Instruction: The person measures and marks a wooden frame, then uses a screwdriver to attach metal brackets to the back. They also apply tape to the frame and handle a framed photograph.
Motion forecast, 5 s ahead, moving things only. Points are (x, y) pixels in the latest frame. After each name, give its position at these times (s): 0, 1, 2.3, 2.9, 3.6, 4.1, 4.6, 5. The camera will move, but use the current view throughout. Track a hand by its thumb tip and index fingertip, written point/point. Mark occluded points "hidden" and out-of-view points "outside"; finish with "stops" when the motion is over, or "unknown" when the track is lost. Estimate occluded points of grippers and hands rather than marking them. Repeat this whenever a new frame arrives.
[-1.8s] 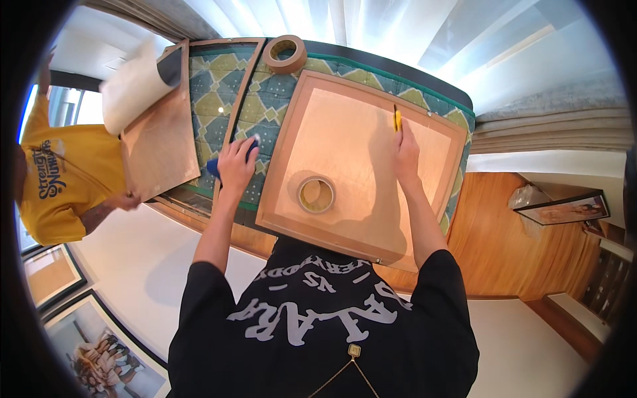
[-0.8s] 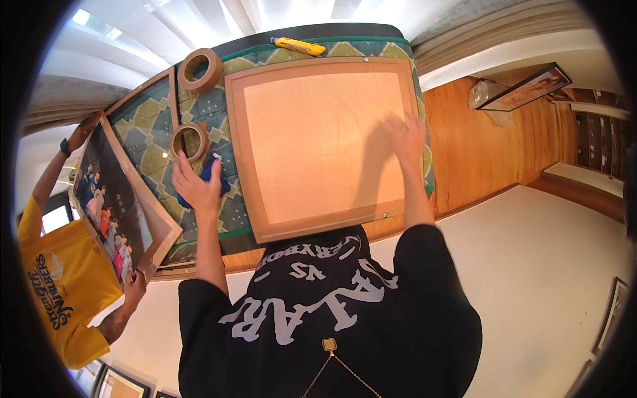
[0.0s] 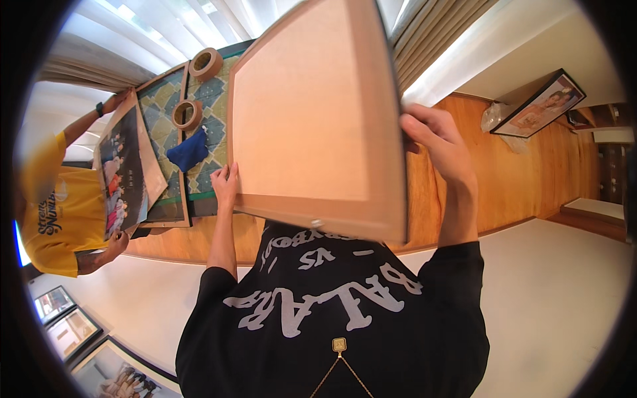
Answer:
black picture frame with taped plywood back: (314, 124) (160, 128) (133, 143) (106, 150) (110, 140) (113, 142) (115, 144) (158, 121)
left hand: (236, 165)/(224, 167) (85, 245)/(65, 165) (96, 245)/(89, 216) (122, 260)/(104, 241) (131, 251)/(108, 244) (121, 250)/(100, 244) (111, 249)/(96, 244) (202, 240)/(160, 237)
right hand: (403, 117)/(387, 125) (233, 51)/(242, 50) (329, 162)/(333, 154) (328, 162)/(331, 154) (328, 161)/(332, 154) (329, 161)/(332, 154) (329, 161)/(332, 154) (293, 116)/(287, 105)

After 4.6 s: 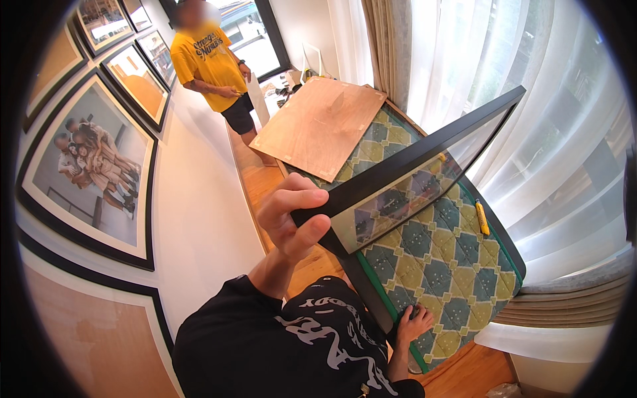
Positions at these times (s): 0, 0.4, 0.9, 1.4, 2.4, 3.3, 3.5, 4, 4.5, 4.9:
black picture frame with taped plywood back: (413, 187) (451, 235) (446, 288) (431, 274) (433, 252) (433, 252) (433, 252) (433, 252) (433, 252) hidden
left hand: (325, 220)/(317, 194) (391, 316)/(394, 300) (420, 292)/(428, 272) (372, 236)/(364, 220) (346, 226)/(349, 183) (235, 209)/(236, 215) (230, 177)/(230, 183) (242, 152)/(241, 157) (244, 125)/(243, 130) (267, 114)/(265, 116)
right hand: (411, 308)/(418, 307) (454, 288)/(455, 272) (463, 358)/(462, 353) (448, 333)/(448, 341) (350, 203)/(341, 191) (226, 179)/(231, 188) (230, 159)/(233, 167) (246, 141)/(249, 147) (280, 104)/(282, 107) (284, 98)/(287, 101)

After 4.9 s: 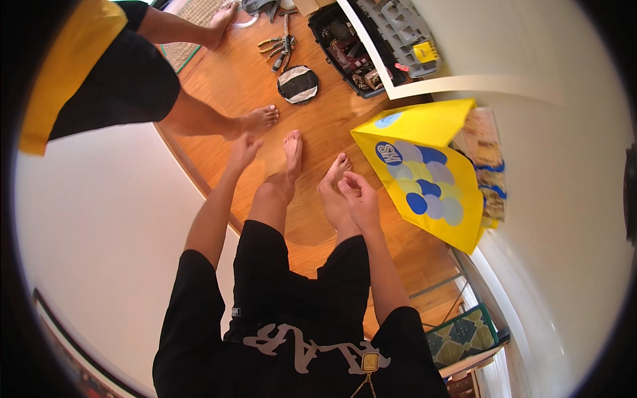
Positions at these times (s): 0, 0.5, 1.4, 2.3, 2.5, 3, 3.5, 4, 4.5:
gray and black screwdriver: (282, 60) (283, 52) (347, 82) (348, 102) (343, 105) (346, 105) (351, 106) (343, 95) (357, 92)
dark red framing staple gun: (348, 54) (348, 54) (348, 54) (364, 54) (364, 53) (351, 52) stops
cardboard box: (311, 5) (311, 5) (311, 5) (311, 5) (311, 5) (311, 5) (311, 5) (311, 5) (261, 11)
left hand: (260, 141)/(254, 136) (280, 66)/(274, 58) (343, 105)/(361, 94) (361, 35)/(357, 37) (361, 38)/(361, 37) (341, 51)/(340, 45) (289, 45)/(280, 40) (304, 28)/(293, 25) outside
right hand: (339, 184)/(344, 175) (317, 121)/(322, 103) (349, 109)/(350, 86) (346, 152)/(343, 130) (346, 150)/(344, 133) (352, 136)/(351, 122) (350, 136)/(353, 122) (342, 123)/(343, 108) (350, 120)/(353, 105)

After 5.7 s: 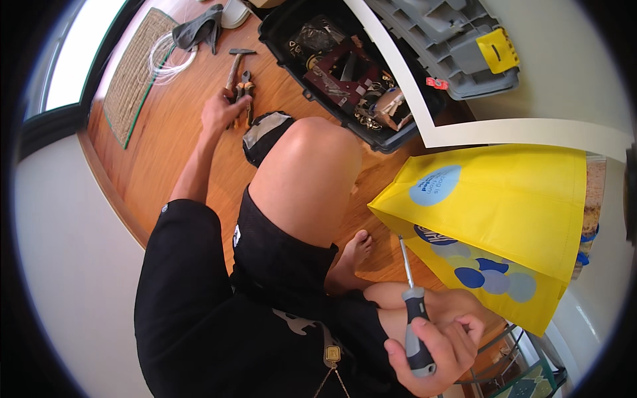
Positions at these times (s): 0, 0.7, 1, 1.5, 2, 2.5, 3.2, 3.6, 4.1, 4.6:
gray and black screwdriver: (414, 297) (385, 258) (383, 256) (380, 249) (375, 230) (330, 389) hidden hidden outside (225, 396)
left hand: (247, 98)/(229, 100) (211, 100)/(206, 88) (224, 98)/(210, 90) (228, 105)/(217, 98) (259, 117)/(255, 112) (293, 297)/(286, 290) outside outside/(283, 395) outside (286, 95)/(294, 74)
right hand: (398, 340)/(419, 321) (375, 316)/(394, 288) (376, 310)/(384, 284) (361, 303)/(373, 274) (369, 251)/(367, 224) outside/(326, 378) outside outside outside outside/(217, 396)

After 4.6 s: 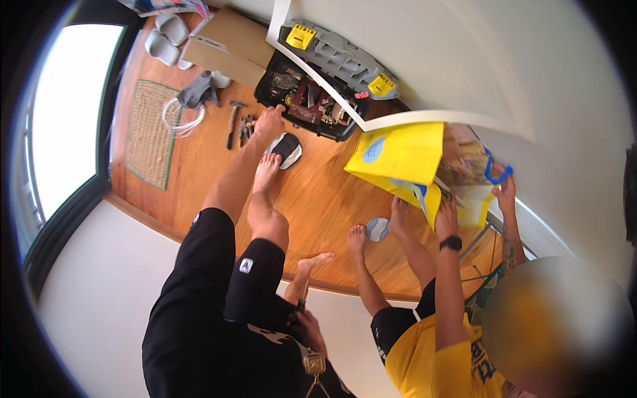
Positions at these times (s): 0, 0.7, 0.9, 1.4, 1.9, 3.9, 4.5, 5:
gray and black screwdriver: (300, 308) (286, 297) (295, 302) (313, 312) (328, 320) (484, 340) (507, 316) (505, 312)
yellow and black tape measure: hidden hidden hidden (261, 194) (332, 330) (481, 342) (499, 314) (499, 318)
left hand: (282, 123)/(282, 109) (284, 103)/(294, 88) (282, 98)/(284, 79) (255, 193)/(260, 190) (328, 336)/(335, 325) (479, 344)/(485, 335) (500, 317)/(501, 314) (499, 317)/(500, 315)
right hand: (296, 313)/(295, 312) (282, 296)/(281, 297) (275, 299)/(274, 299) (290, 309)/(287, 306) (332, 320)/(323, 315) (481, 345)/(481, 342) (503, 315)/(504, 315) (502, 313)/(502, 312)

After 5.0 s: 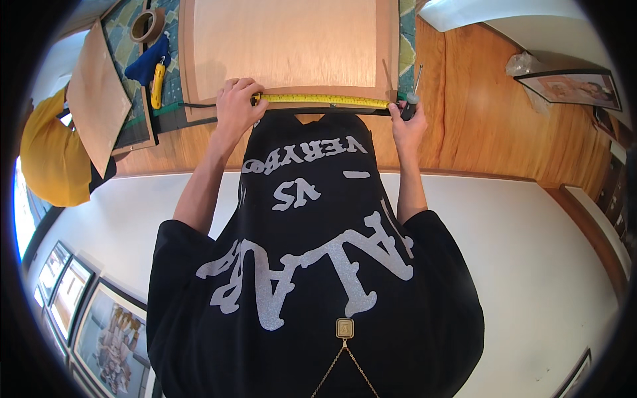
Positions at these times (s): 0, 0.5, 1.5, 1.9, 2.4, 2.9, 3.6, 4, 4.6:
gray and black screwdriver: (412, 99) (407, 101) (407, 96) (405, 95) (405, 95) (406, 94) (371, 75) (304, 97) (271, 96)
yellow and black tape measure: (254, 99) (258, 101) (258, 100) (258, 100) (259, 100) (259, 100) (286, 111) (284, 110) (229, 125)
left hand: (262, 97)/(260, 89) (263, 100)/(262, 98) (262, 96)/(260, 96) (261, 96)/(260, 95) (262, 96)/(260, 95) (262, 95)/(261, 94) (282, 87)/(279, 85) (260, 104)/(268, 95) (221, 119)/(229, 122)
right hand: (392, 104)/(401, 105) (391, 103)/(401, 104) (391, 100)/(401, 102) (389, 99)/(399, 102) (390, 99)/(400, 101) (391, 99)/(401, 99) (349, 91)/(359, 90) (290, 132)/(304, 99) (258, 131)/(284, 113)

